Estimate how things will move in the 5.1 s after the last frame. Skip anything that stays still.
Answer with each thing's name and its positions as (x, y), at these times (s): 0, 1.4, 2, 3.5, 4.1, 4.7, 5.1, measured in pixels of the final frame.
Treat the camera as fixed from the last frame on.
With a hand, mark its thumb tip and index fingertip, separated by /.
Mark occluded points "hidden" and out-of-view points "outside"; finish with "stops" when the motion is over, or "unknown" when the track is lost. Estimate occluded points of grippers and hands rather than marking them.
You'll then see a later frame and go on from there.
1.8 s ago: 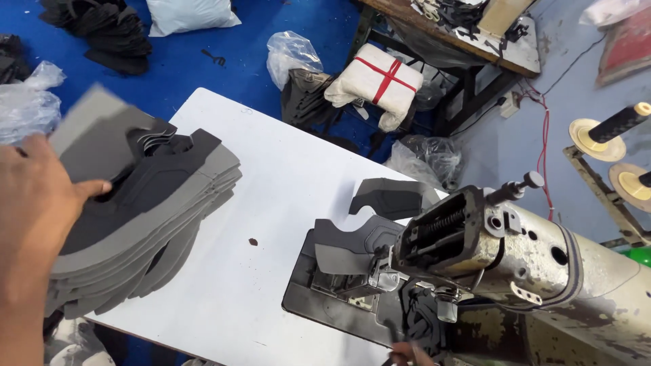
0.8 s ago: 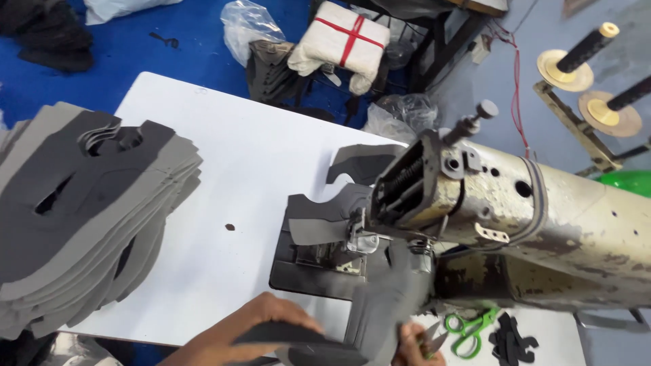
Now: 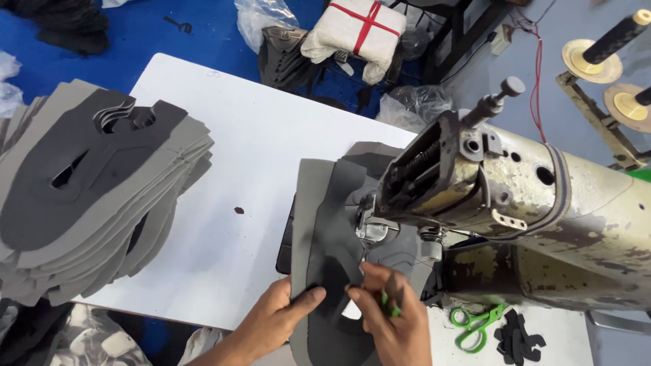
green thread snips: (389, 303) (406, 282) (387, 280) (431, 314) (434, 319) (447, 316) (422, 318)
left hand: (322, 292)/(326, 301) (323, 311)/(322, 306) (326, 313)/(326, 304) (335, 295)/(331, 286) (337, 296)/(334, 286) (334, 300)/(334, 288) (322, 292)/(315, 288)
right hand: (357, 294)/(369, 268) (370, 272)/(376, 255) (348, 278)/(362, 251) (396, 306)/(414, 282) (396, 310)/(415, 280) (416, 308)/(428, 290) (396, 297)/(407, 279)

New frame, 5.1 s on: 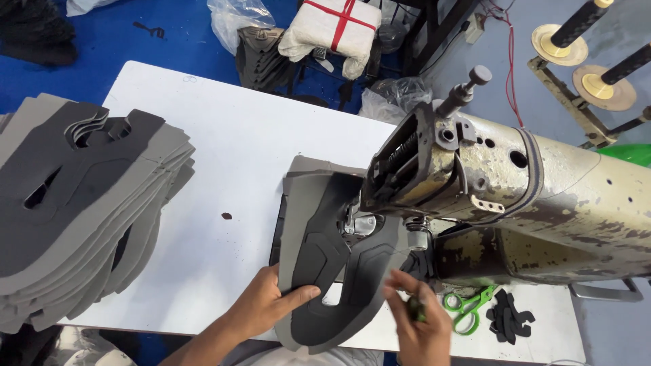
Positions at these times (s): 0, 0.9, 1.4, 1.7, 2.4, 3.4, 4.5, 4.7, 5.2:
grey and black shoe upper: (328, 269) (346, 303) (404, 309) (389, 286) (352, 273) (315, 261) (316, 257) (313, 257) (317, 242)
green thread snips: (415, 308) (388, 342) (429, 355) (416, 323) (386, 293) (363, 273) (379, 246) (377, 246) (376, 260)
small black fabric strip: hidden hidden hidden hidden (328, 300) (303, 267) (322, 257) (321, 253) (327, 235)
left hand: (316, 292)/(310, 289) (311, 352)/(315, 336) (384, 315)/(375, 298) (382, 284)/(373, 275) (360, 258)/(348, 263) (339, 236)/(346, 224) (339, 230)/(340, 223) (340, 229)/(343, 216) (340, 215)/(332, 201)
right hand: (389, 290)/(398, 272) (352, 327)/(364, 314) (397, 327)/(405, 322) (384, 304)/(390, 304) (359, 286)/(363, 286) (333, 265)/(330, 276) (352, 239)/(349, 252) (352, 236)/(346, 250) (359, 245)/(354, 264)

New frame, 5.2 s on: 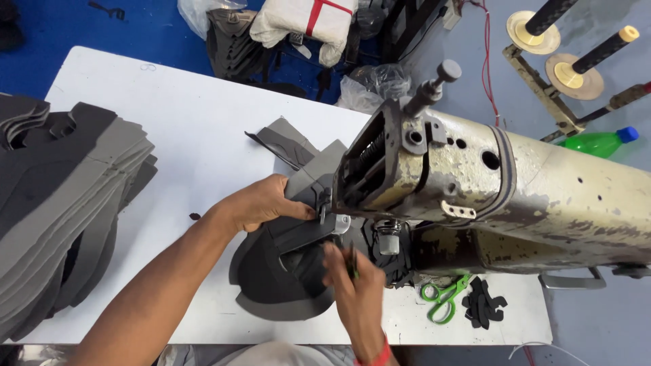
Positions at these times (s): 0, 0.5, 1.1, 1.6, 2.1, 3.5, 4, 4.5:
grey and black shoe upper: (290, 244) (313, 249) (319, 268) (317, 268) (322, 259) (323, 252) (320, 251) (322, 240)
green thread snips: (351, 262) (382, 314) (394, 310) (393, 321) (392, 318) (394, 304) (393, 314) (388, 310)
small black fabric strip: (301, 237) (316, 244) (323, 254) (322, 251) (324, 245) (326, 238) hidden hidden
left hand: (313, 216)/(307, 200) (314, 219)/(318, 214) (310, 244)/(313, 237) (315, 251)/(313, 241) (318, 248)/(314, 245) (323, 244)/(315, 223) (318, 249)/(310, 224) (320, 239)/(313, 214)
right hand: (333, 247)/(329, 266) (352, 298)/(362, 284) (362, 300)/(377, 276) (353, 308)/(377, 281) (355, 304)/(377, 278) (360, 289)/(374, 268) (357, 298)/(377, 274) (359, 288)/(379, 263)

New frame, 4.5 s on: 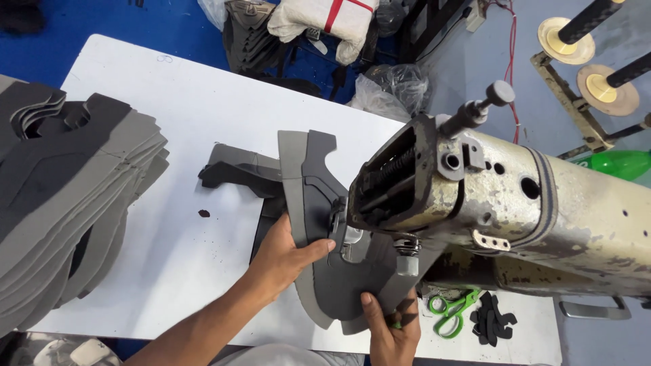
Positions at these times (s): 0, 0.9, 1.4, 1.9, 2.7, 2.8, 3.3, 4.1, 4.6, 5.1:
grey and black shoe upper: (334, 244) (333, 218) (343, 230) (335, 250) (325, 249) (325, 249) (327, 231) (314, 241) (320, 239) (342, 243)
grey and black shoe upper: (244, 173) (244, 173) (264, 155) (232, 180) (193, 196) (193, 193) (213, 160) (280, 150) stops
green thread snips: (397, 319) (330, 320) (324, 320) (317, 319) (263, 249) (264, 253) (300, 321) (384, 260) (383, 260) (391, 286)
left hand: (332, 244)/(325, 216) (330, 228)/(322, 198) (294, 185)/(289, 169) (256, 227)/(257, 189) (249, 237)/(241, 201) (249, 238)/(244, 202) (280, 182)/(293, 153) (324, 229)/(323, 207) (325, 224)/(323, 202) (326, 266)/(323, 228)
right hand: (367, 295)/(390, 270) (340, 313)/(321, 318) unknown

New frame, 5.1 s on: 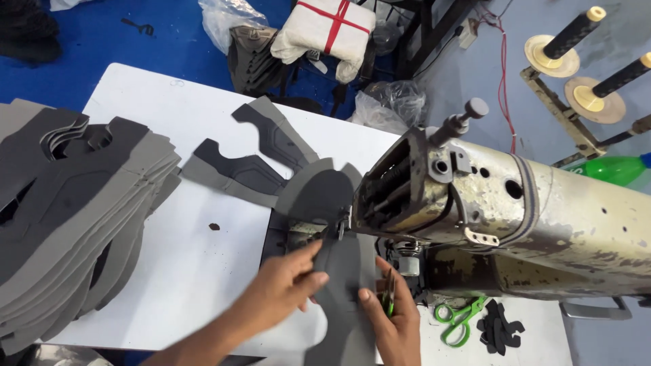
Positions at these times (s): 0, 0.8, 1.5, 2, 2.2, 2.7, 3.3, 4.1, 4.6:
grey and black shoe upper: (341, 254) (341, 247) (332, 243) (333, 244) (333, 241) (333, 238) (338, 205) (335, 201) (333, 202)
green thread snips: (390, 295) (402, 289) (370, 282) (390, 258) (389, 252) (388, 267) (367, 311) (368, 272) (368, 253)
left hand: (326, 276)/(322, 241) (326, 264)/(321, 224) (333, 227)/(355, 207) (325, 250)/(323, 211) (323, 243)/(322, 204) (324, 212)/(352, 201) (330, 207)/(345, 177) (341, 204)/(336, 185) (341, 200)/(329, 196)
right hand: (363, 291)/(379, 261) (376, 276)/(385, 253) (350, 280)/(350, 264) (371, 242)/(370, 254) (368, 235)/(368, 244) (369, 254)/(368, 250) (356, 302)/(349, 298) (373, 223)/(368, 230) (385, 227)/(371, 228)

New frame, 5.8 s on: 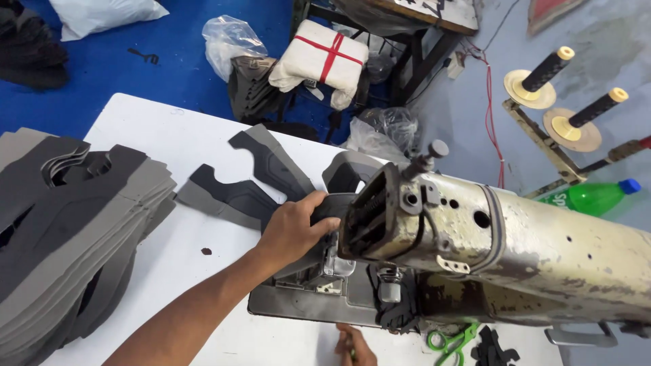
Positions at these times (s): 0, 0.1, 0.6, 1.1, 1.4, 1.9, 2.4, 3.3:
grey and black shoe upper: (331, 213) (337, 211) (309, 241) (309, 241) (309, 241) (309, 241) (309, 233) (309, 225)
green thread snips: (351, 351) (347, 351) (355, 344) (356, 352) (356, 356) (404, 292) (400, 257) hidden
left hand: (339, 223)/(323, 206) (341, 221)/(326, 198) (246, 290)/(246, 285) (284, 361)/(282, 353) outside/(284, 363) outside (280, 362)/(273, 360) outside
right hand: (346, 331)/(341, 326) (341, 336)/(337, 329) (348, 333)/(342, 331) (350, 342)/(344, 341) (350, 353)/(343, 344) (428, 268)/(405, 282) (409, 241)/(394, 243) (356, 230)/(355, 219)

